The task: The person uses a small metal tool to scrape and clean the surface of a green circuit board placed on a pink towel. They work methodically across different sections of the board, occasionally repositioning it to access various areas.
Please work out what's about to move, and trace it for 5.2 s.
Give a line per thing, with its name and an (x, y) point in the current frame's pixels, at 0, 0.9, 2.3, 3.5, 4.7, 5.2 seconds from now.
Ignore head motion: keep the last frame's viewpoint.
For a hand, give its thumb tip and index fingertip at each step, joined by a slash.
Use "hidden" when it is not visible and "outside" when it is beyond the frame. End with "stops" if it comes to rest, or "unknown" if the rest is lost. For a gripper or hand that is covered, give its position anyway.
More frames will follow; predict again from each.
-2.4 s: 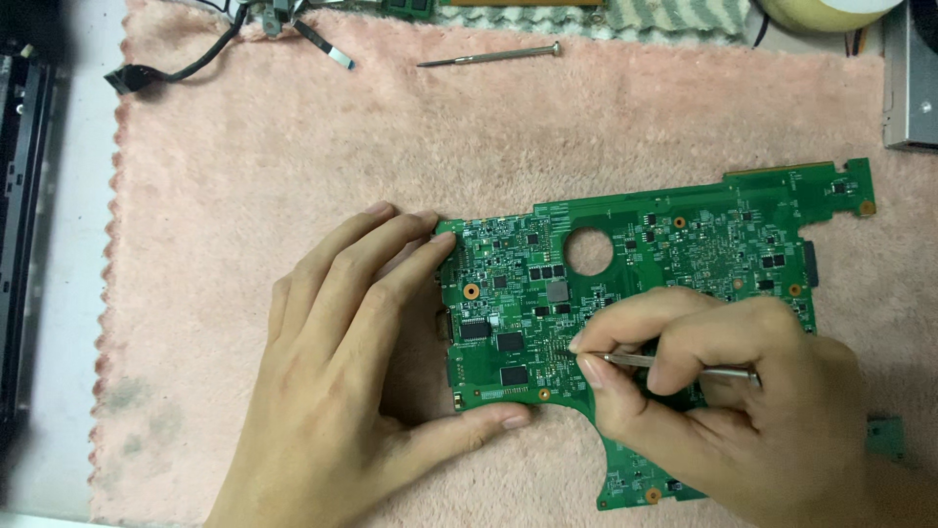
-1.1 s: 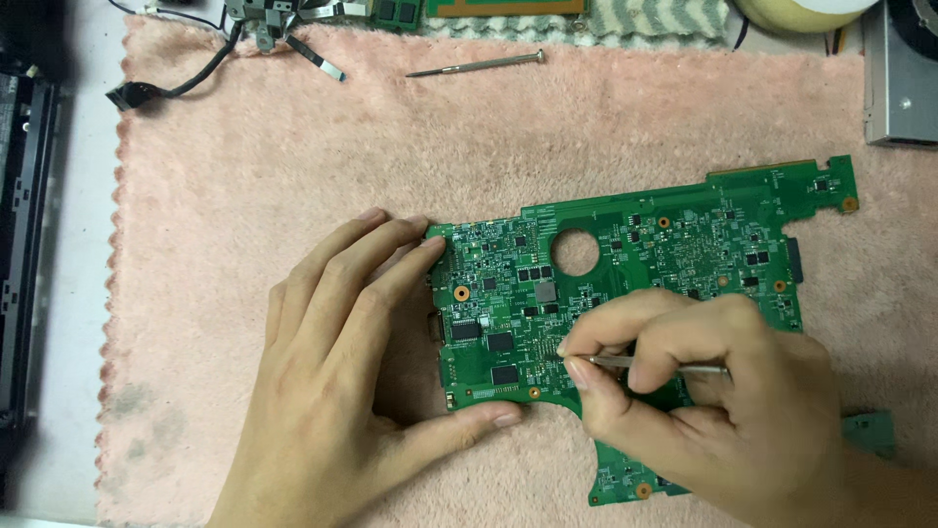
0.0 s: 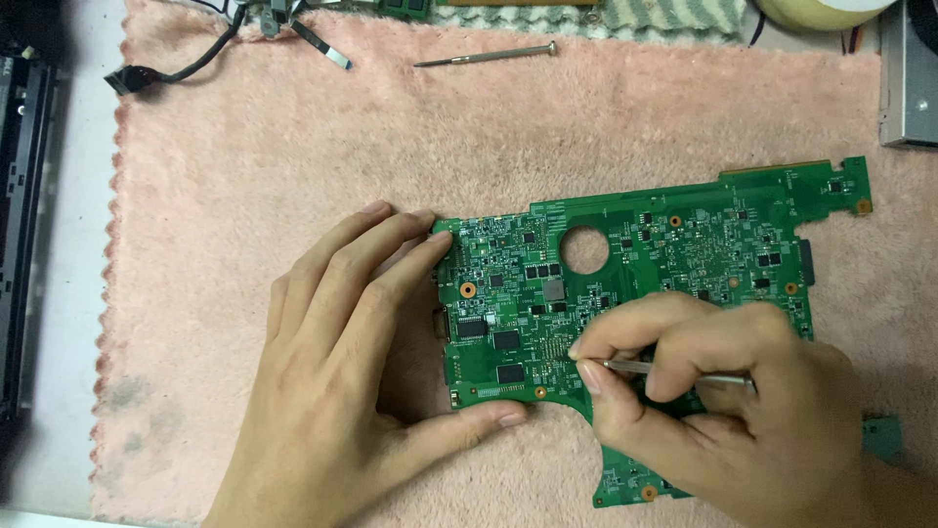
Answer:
green laptop motherboard: (629, 285) (621, 285) (618, 285) (613, 287) stops
small silver flathead screwdriver: (649, 370) (661, 364) (666, 363) (672, 374) (669, 367) (662, 369)
right hand: (594, 375)/(668, 375) (603, 367)/(686, 383) (611, 379)/(691, 365) (614, 394)/(690, 378) (611, 387)/(692, 375) (599, 379)/(684, 396)

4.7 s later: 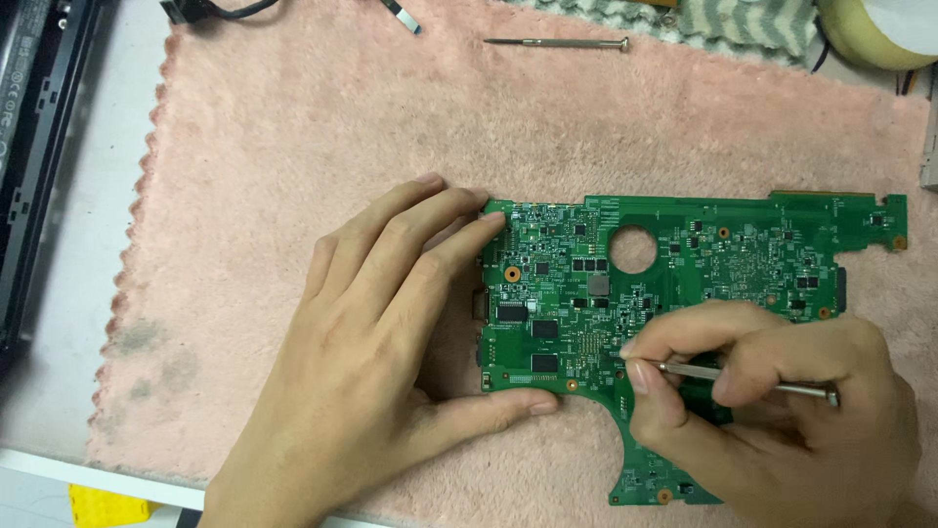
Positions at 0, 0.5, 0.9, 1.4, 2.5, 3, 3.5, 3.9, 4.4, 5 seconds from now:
small silver flathead screwdriver: (717, 375) (708, 377) (709, 381) (707, 378) (703, 379) (705, 376) (704, 372) (695, 380) (695, 388) (689, 391)
right hand: (650, 389)/(743, 385) (639, 380)/(729, 405) (638, 384)/(736, 382) (633, 387)/(724, 393) (626, 390)/(715, 383) (636, 389)/(717, 387) (637, 391)/(721, 374) (623, 401)/(713, 388) (626, 403)/(711, 386) (628, 403)/(701, 426)

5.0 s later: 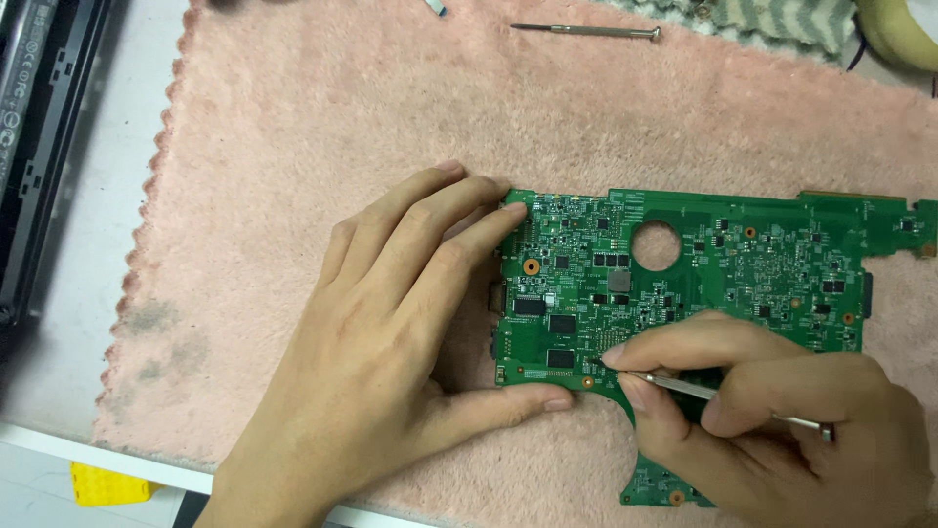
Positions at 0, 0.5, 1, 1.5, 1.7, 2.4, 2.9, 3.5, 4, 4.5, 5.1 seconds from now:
green laptop motherboard: (695, 293) (699, 294) (700, 293) (699, 294) (697, 293) (696, 293) (710, 290) (734, 332) (731, 337) (709, 311) (701, 304)
small silver flathead screwdriver: (709, 393) (710, 396) (707, 390) (702, 389) (708, 388) (714, 388) (753, 374) (831, 335) (783, 377) (741, 381) (728, 397)
left hand: (571, 412)/(520, 211) (573, 411)/(523, 211) (573, 411)/(523, 211) (573, 414)/(525, 212) (572, 413)/(522, 210) (570, 412)/(519, 210) (578, 416)/(525, 205) (586, 438)/(548, 215) (588, 470)/(564, 377) (554, 402)/(593, 390) (553, 376)/(598, 378)
right hand: (645, 403)/(721, 429) (651, 408)/(718, 428) (636, 398)/(726, 444) (629, 392)/(701, 436) (636, 392)/(719, 446) (648, 400)/(727, 417) (680, 375)/(776, 368) (762, 361)/(856, 342) (712, 388)/(791, 392) (684, 385)/(764, 401) (666, 390)/(745, 405)

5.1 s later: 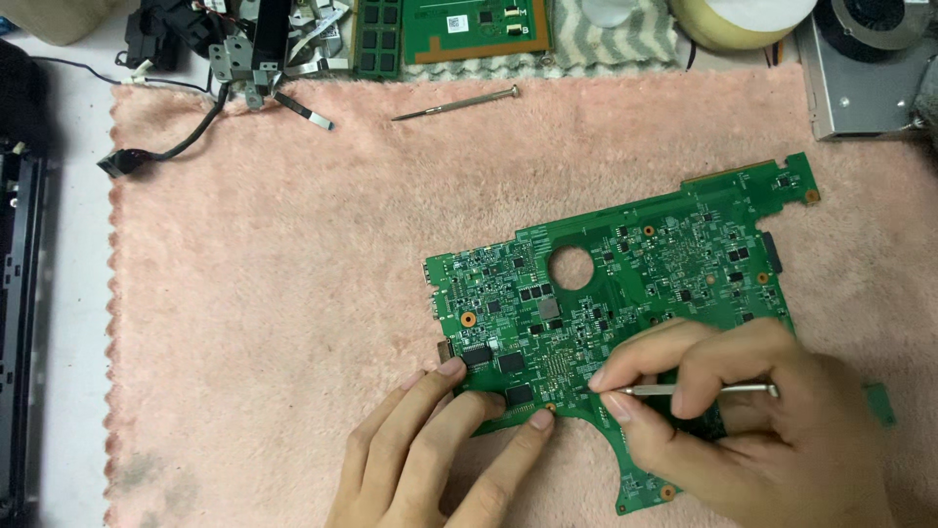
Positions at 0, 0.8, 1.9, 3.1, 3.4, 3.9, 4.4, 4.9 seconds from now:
left hand: (516, 416)/(551, 408) (514, 436)/(548, 407) outside/(546, 416) stops
right hand: (622, 396)/(686, 393) (630, 392)/(689, 384) (618, 397)/(684, 384) (622, 406)/(688, 395) (616, 409)/(684, 394) (618, 418)/(680, 397) (625, 419)/(674, 401) (608, 411)/(657, 393)

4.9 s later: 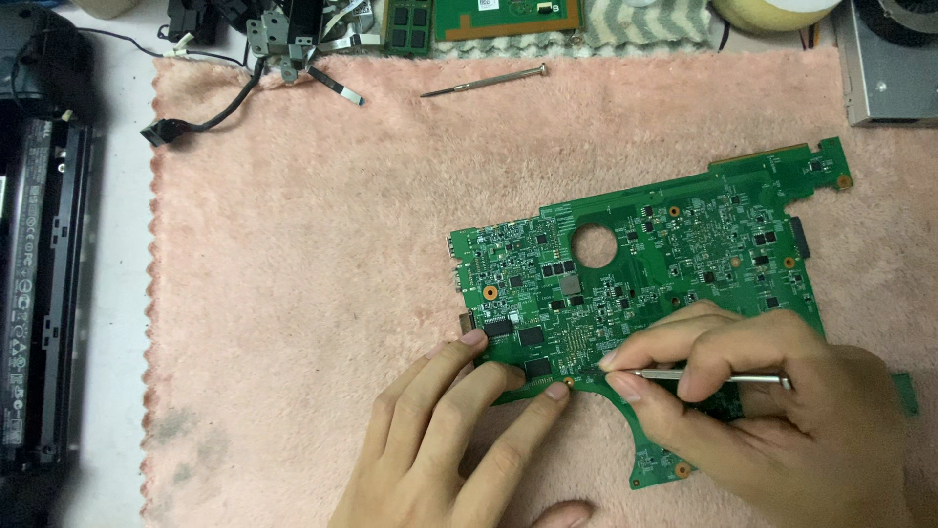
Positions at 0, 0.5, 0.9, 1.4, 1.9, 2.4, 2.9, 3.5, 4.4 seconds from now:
green laptop motherboard: (643, 292) (643, 293) (649, 296) (666, 317) (662, 320) (654, 306) (641, 278) (639, 273) (755, 319)
small silver flathead screwdriver: (682, 375) (679, 374) (741, 331) (872, 365) (849, 294) (776, 269) (730, 281) (716, 281) outside
left hand: (595, 503)/(559, 387) (595, 506)/(559, 386) (516, 428)/(562, 379) (574, 445)/(518, 364) (570, 435)/(474, 326) (601, 426)/(520, 301) (605, 380)/(535, 290) (519, 299)/(534, 296) (688, 481)/(549, 183)
right hand: (626, 386)/(675, 368) (627, 382)/(682, 372) (680, 324)/(711, 319) (751, 349)/(804, 368) (775, 306)/(797, 296) (705, 296)/(743, 287) (660, 294)/(722, 300) (647, 289)/(699, 291) outside

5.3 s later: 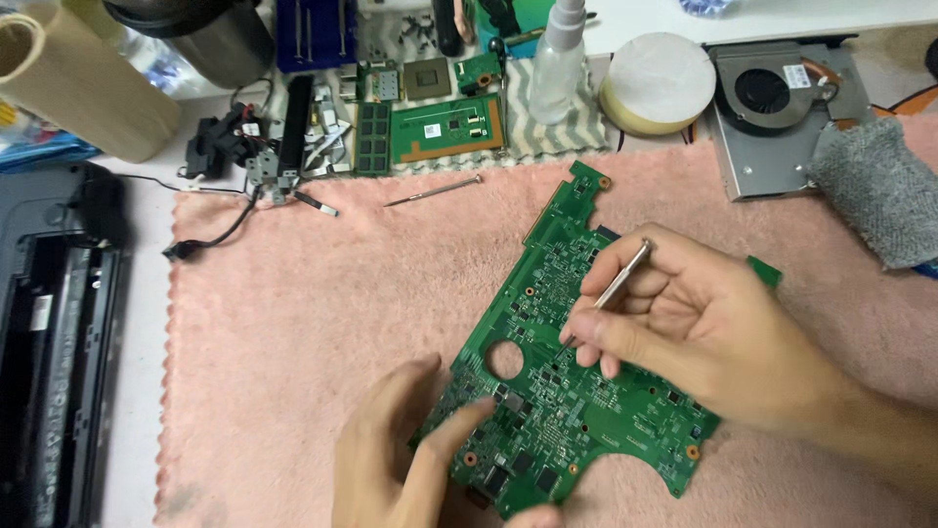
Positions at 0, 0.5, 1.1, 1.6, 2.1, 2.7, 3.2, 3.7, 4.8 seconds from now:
green laptop motherboard: (564, 362) (555, 350) (554, 351) (551, 351) (553, 353) (551, 349) (553, 351) stops
small silver flathead screwdriver: (610, 292) (605, 318) (601, 325) (604, 340) (611, 333) (604, 337) (606, 331) stops
left hand: (564, 507)/(481, 401) (491, 409)/(513, 401) (507, 407)/(530, 396) (502, 407)/(527, 393) (510, 405)/(524, 392) (504, 406)/(529, 391) (503, 410)/(528, 393) (504, 415)/(529, 393) (490, 465)/(519, 406)
right hand: (582, 333)/(583, 303) (578, 346)/(593, 323) (574, 356)/(594, 326) (576, 362)/(591, 328) (586, 358)/(612, 329) (575, 358)/(604, 334) (580, 354)/(602, 333) (572, 353)/(598, 337) (578, 352)/(610, 330)

